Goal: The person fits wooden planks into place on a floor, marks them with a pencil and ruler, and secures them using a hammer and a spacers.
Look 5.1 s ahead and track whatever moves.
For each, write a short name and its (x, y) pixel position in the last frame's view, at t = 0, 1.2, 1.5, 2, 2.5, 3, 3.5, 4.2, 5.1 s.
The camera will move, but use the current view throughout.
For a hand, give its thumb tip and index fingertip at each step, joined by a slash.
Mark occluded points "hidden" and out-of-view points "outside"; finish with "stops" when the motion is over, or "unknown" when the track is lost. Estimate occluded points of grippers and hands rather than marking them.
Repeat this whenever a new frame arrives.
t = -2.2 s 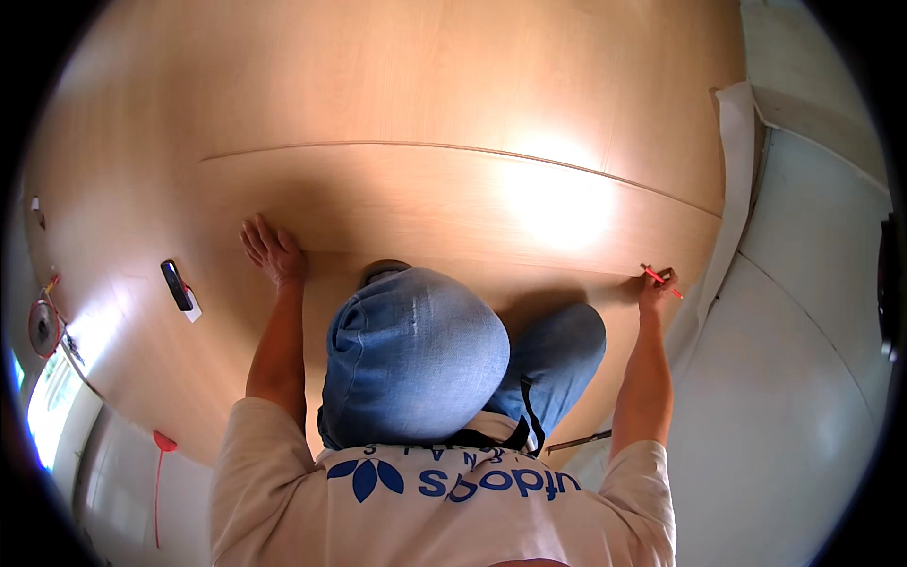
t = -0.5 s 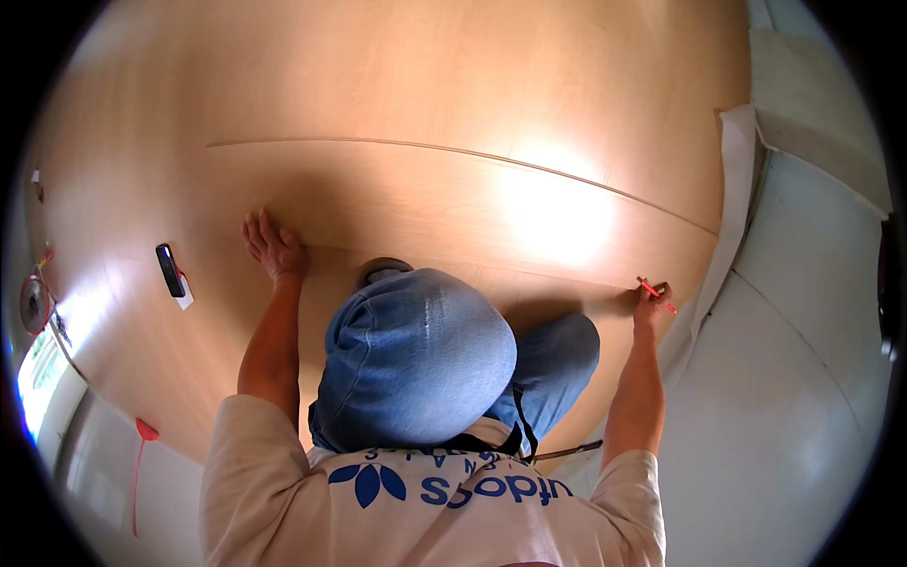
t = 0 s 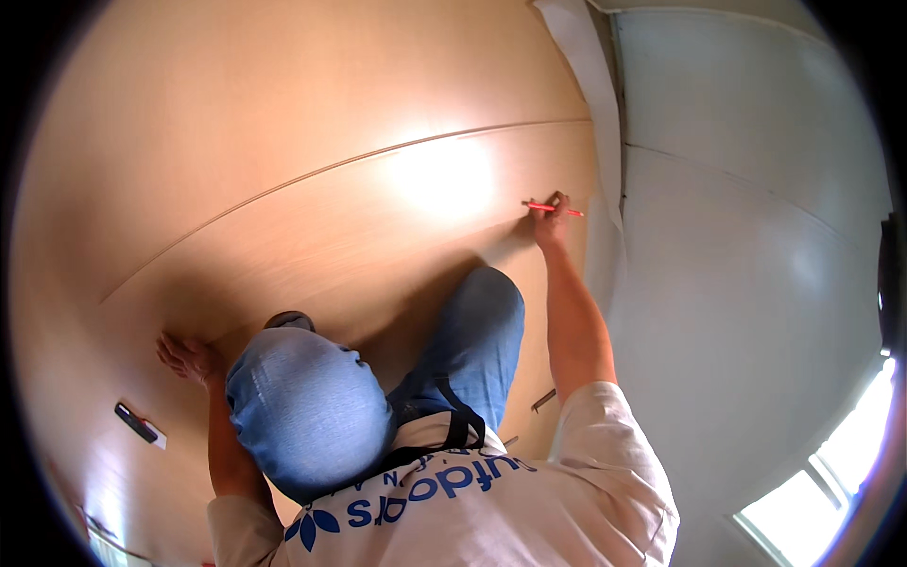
long wooden floor plank: (371, 220) (367, 221) (366, 222) (369, 219) (314, 234) (311, 235) (309, 234) (317, 235) (382, 214)

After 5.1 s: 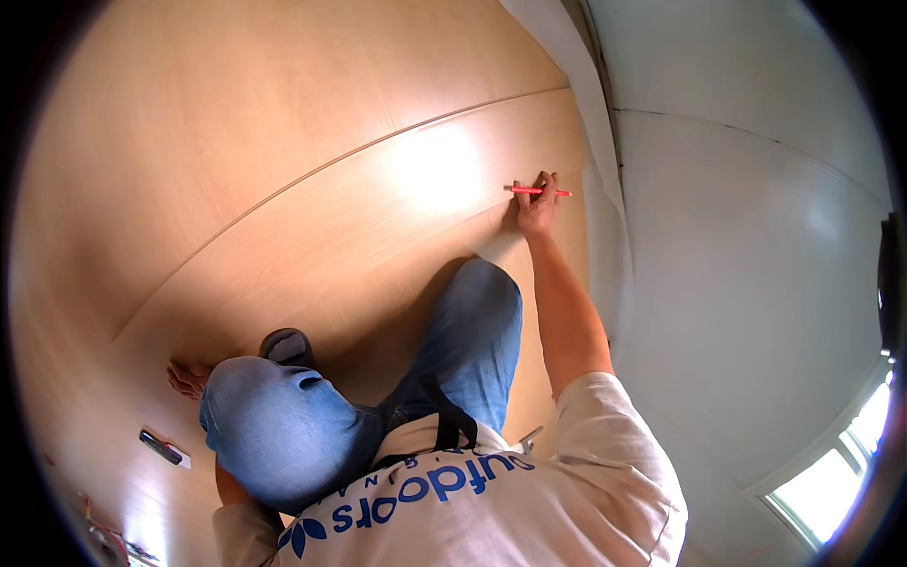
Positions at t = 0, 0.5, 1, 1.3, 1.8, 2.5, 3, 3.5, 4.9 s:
red pencil: (539, 190) (528, 191) (527, 194) (527, 193) (528, 194) (585, 157) (591, 94) (589, 88) (524, 240)
long wooden floor plank: (361, 220) (381, 210) (383, 195) (385, 190) (384, 192) (391, 189) (394, 193) (395, 194) (395, 206)
left hand: (186, 352)/(165, 354) (238, 202)/(235, 166) (443, 202)/(461, 173) (438, 206)/(459, 174) (438, 205)/(459, 174) (434, 209)/(454, 180) (431, 212)/(451, 185) (431, 213)/(453, 185) (403, 174)/(415, 151)
right hand: (514, 185)/(545, 173) (509, 184)/(538, 176) (507, 185)/(534, 176) (509, 184)/(535, 175) (509, 183)/(537, 175) (581, 146)/(576, 137) (578, 85)/(573, 87) (578, 81)/(572, 86) (523, 236)/(530, 229)

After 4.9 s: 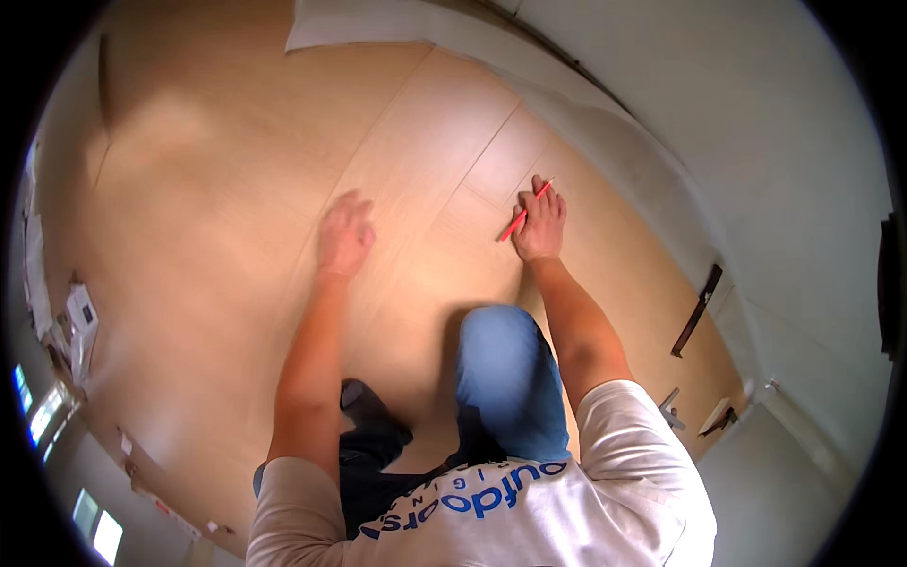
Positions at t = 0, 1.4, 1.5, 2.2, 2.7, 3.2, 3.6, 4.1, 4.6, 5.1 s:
red pencil: (524, 211) (553, 215) (609, 240) (667, 309) (681, 341) (593, 417) (553, 463) (627, 417) (587, 352) (581, 335)
long wooden floor plank: (371, 255) (380, 285) (367, 308) (417, 334) (590, 299) (588, 229) (588, 221) (510, 252) (510, 247) (516, 226)
black metal pull bar: (697, 309) (697, 309) (697, 309) (693, 317) (730, 384) (654, 473) (643, 509) stops
left hand: (362, 226)/(359, 203) (323, 370)/(321, 358) (326, 377)/(321, 364) (312, 367)/(304, 338) (391, 303)/(386, 283) (607, 246)/(581, 215) (638, 238)/(632, 211) (413, 304)/(417, 284) (380, 291)/(355, 263) (376, 248)/(352, 221)
right hand: (521, 208)/(525, 196) (553, 215)/(561, 207) (612, 239)/(610, 238) (663, 304)/(678, 308) (673, 326)/(684, 335) (590, 408)/(599, 416) (559, 450)/(554, 453) (633, 408)/(632, 405) (562, 343)/(586, 334) (562, 326)/(592, 313)

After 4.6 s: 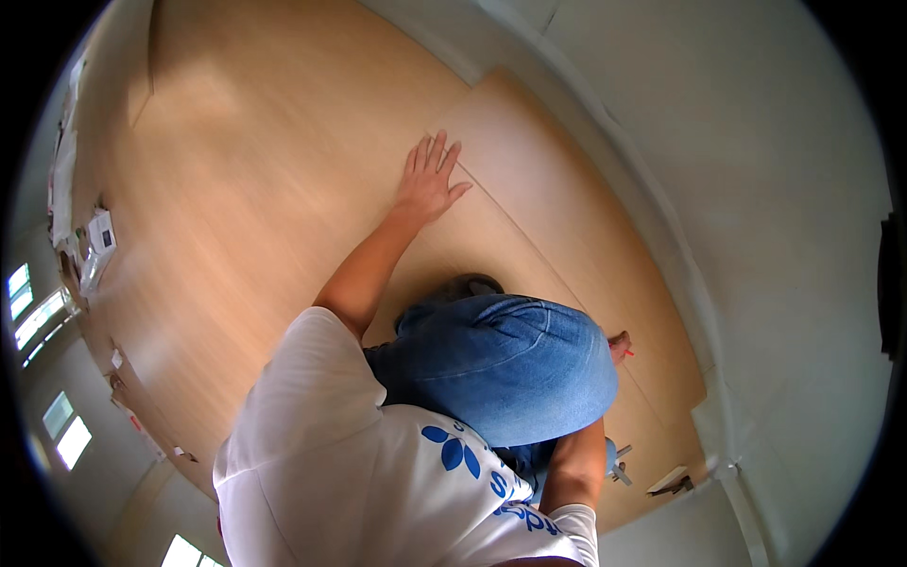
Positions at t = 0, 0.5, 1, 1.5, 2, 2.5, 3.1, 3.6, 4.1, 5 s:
red pencil: (625, 350) (630, 327) (636, 323) (654, 437) (570, 450) (528, 479) (591, 480) (596, 476) (633, 455) (668, 435)
long wooden floor plank: (581, 227) (596, 210) (603, 196) (637, 231) (646, 223) (660, 191) (645, 213) (607, 206) (594, 199) (600, 203)
black metal pull bar: (646, 527) (646, 527) (646, 527) (646, 527) (584, 477) (514, 473) hidden hidden hidden hidden
metal try square ruler: (621, 466) (621, 466) (621, 466) (621, 466) (621, 466) (621, 466) (621, 466) (612, 481) (644, 446) (686, 413)
left hand: (472, 180)/(462, 140) (489, 137)/(480, 101) (501, 131)/(488, 94) (478, 102)/(480, 69) (452, 121)/(446, 90) (528, 247)/(528, 198) (719, 392)/(730, 380) (712, 392)/(728, 384) (711, 391)/(724, 385) (715, 388)/(720, 393)
right hand: (607, 330)/(631, 332) (617, 310)/(647, 311) (621, 312)/(650, 307) (651, 429)/(660, 433) (569, 442)/(580, 454) (534, 473)/(539, 480) (600, 472)/(593, 481) (607, 465)/(598, 477) (631, 448)/(642, 447) (665, 430)/(677, 428)

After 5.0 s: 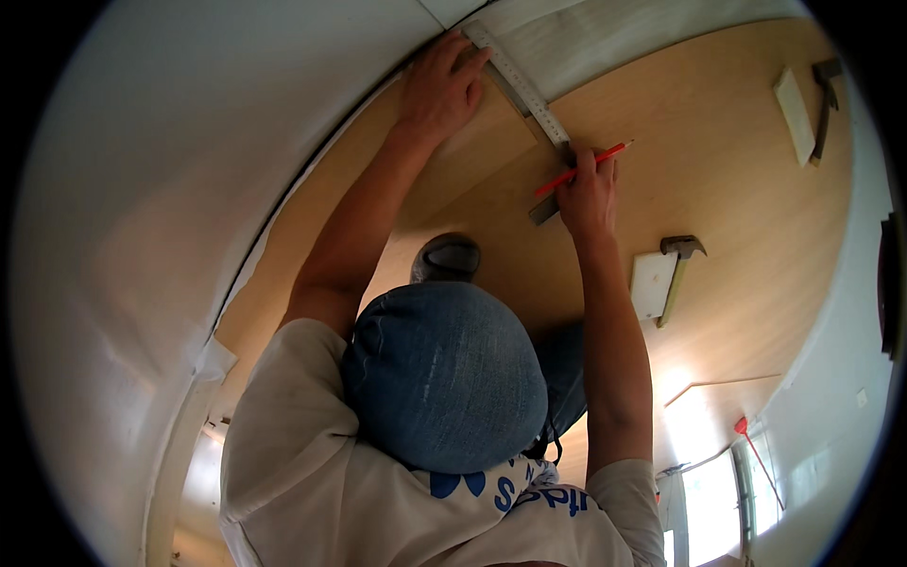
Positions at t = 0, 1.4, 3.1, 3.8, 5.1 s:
red pencil: (584, 167) (579, 172) (581, 166) (586, 242) (583, 222)
long wooden floor plank: (315, 220) (324, 199) (319, 192) (340, 219) (330, 200)
metal try square ruler: (544, 120) (544, 125) (542, 123) (557, 183) (553, 182)
left hand: (473, 72)/(486, 54) (478, 78)/(497, 64) (479, 79)/(498, 62) (491, 208)/(502, 174) (490, 148)/(513, 129)
right hand: (568, 173)/(574, 145) (564, 169)/(570, 147) (560, 163)/(571, 140) (568, 233)/(585, 212) (563, 217)/(573, 200)

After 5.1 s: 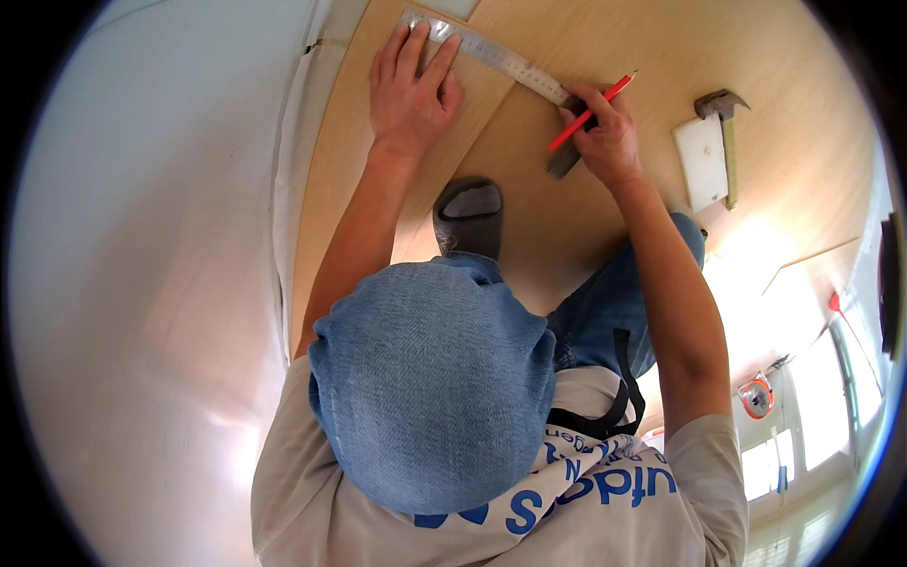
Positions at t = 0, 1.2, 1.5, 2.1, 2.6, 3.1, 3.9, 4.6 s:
red pencil: (592, 111) (592, 113) (591, 112) (598, 93) (398, 1) (391, 9) (560, 78) (593, 250)
long wooden floor plank: (344, 198) (345, 190) (343, 192) (333, 223) (329, 232) (326, 239) (325, 228) (327, 346)
metal try square ruler: (527, 75) (524, 74) (521, 73) (520, 73) (521, 78) (515, 76) (507, 66) (540, 224)
left hand: (445, 73)/(457, 42) (441, 72)/(458, 39) (440, 73)/(456, 40) (441, 76)/(457, 41) (442, 75)/(455, 41) (440, 77)/(453, 43) (436, 77)/(450, 44) (385, 353)/(376, 332)
right hand: (567, 113)/(569, 90) (566, 115)/(568, 89) (566, 114)/(567, 89) (565, 80)/(563, 54) outside outside (548, 81)/(551, 54) (554, 259)/(574, 228)

